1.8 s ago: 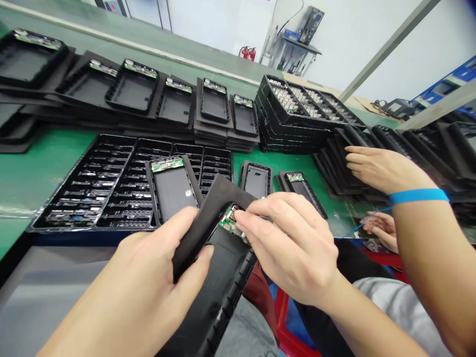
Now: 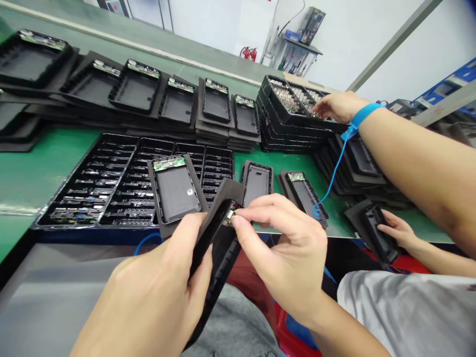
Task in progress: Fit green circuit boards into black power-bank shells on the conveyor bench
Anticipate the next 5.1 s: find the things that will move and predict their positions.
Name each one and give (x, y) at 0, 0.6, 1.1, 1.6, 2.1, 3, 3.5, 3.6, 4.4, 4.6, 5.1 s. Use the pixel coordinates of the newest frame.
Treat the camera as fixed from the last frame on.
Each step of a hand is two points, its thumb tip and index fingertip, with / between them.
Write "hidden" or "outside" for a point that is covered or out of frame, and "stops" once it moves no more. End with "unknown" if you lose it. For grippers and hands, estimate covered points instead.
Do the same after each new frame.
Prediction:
black power-bank shell with green board on foam sheet: (216, 253) (218, 236) (219, 232) (220, 229) (222, 225) (222, 220) (220, 228) (220, 230) (220, 225) stops
right hand: (241, 215)/(234, 221) (245, 217)/(236, 219) (238, 218)/(233, 221) (245, 216)/(234, 228) (246, 218)/(237, 226) (244, 219)/(232, 230) (255, 219)/(245, 232) (255, 220)/(246, 232) (239, 220)/(232, 224) (240, 219)/(233, 227) (249, 220)/(239, 231)

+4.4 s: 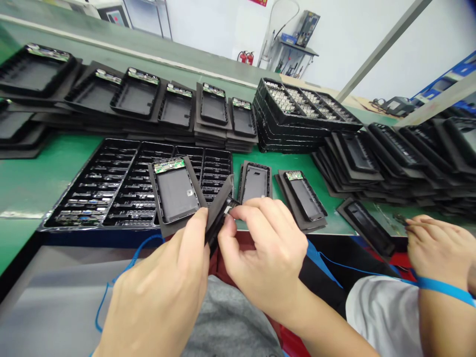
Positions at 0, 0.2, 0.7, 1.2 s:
black power-bank shell with green board on foam sheet: (218, 222) (219, 220) (220, 224) (213, 256)
left hand: (188, 251)/(205, 215) (191, 251)/(205, 214) (203, 246)/(209, 215) (205, 231)/(202, 227)
right hand: (235, 216)/(229, 220) (235, 215)/(229, 223) (244, 215)/(235, 226) (266, 216)/(261, 228)

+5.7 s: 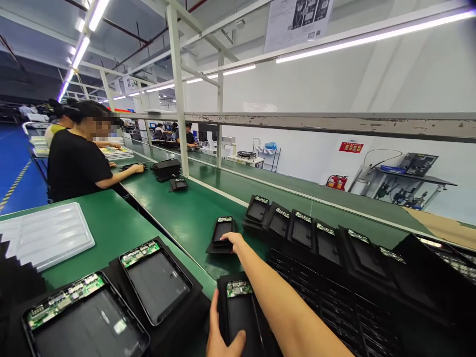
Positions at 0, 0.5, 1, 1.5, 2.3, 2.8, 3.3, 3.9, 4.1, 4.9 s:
black power-bank shell with green board on foam sheet: (241, 315) (237, 251) stops
black power-bank shell with green board on foam sheet: (223, 231) (306, 251) outside outside outside outside outside outside outside outside
left hand: (242, 317)/(219, 288) (238, 244)/(229, 239) unknown
right hand: (222, 228)/(224, 228) (320, 281)/(311, 265) outside outside outside outside outside outside outside outside

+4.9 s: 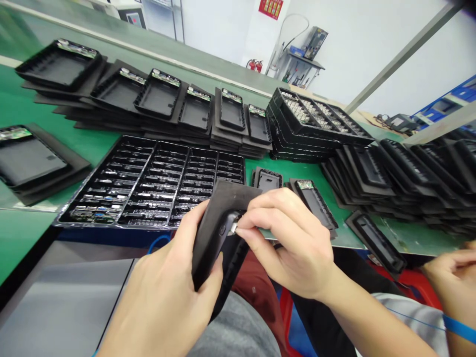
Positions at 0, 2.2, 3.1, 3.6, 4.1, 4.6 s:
black power-bank shell with green board on foam sheet: (219, 256) hidden outside outside stops
black power-bank shell with green board on foam sheet: hidden hidden (68, 276) (19, 303) (111, 261) (140, 246)

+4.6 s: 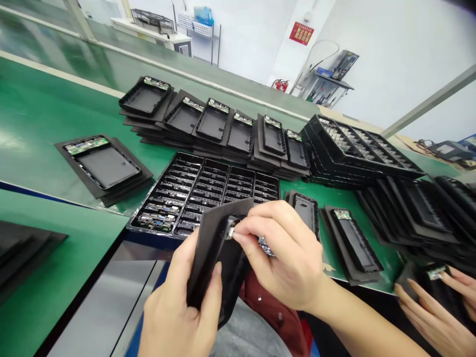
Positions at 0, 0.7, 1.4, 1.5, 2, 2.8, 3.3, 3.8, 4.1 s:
black power-bank shell with green board on foam sheet: (221, 266) (225, 263) (229, 265) (229, 266) (228, 266) (231, 267) (234, 268) (235, 271) (233, 273)
left hand: (218, 265)/(205, 231) (214, 264)/(214, 231) (211, 267)/(212, 230) (209, 271)/(213, 236) (205, 280)/(215, 247) (219, 267)/(219, 231) (221, 271)/(225, 229) (218, 276)/(223, 234) (219, 276)/(222, 234)
right hand: (244, 231)/(236, 239) (253, 238)/(246, 245) (258, 242)/(251, 247) (259, 245)/(251, 248) (259, 247)/(251, 257) (260, 242)/(251, 245) (264, 242)/(254, 247) (263, 244)/(252, 251) (261, 248)/(252, 251)

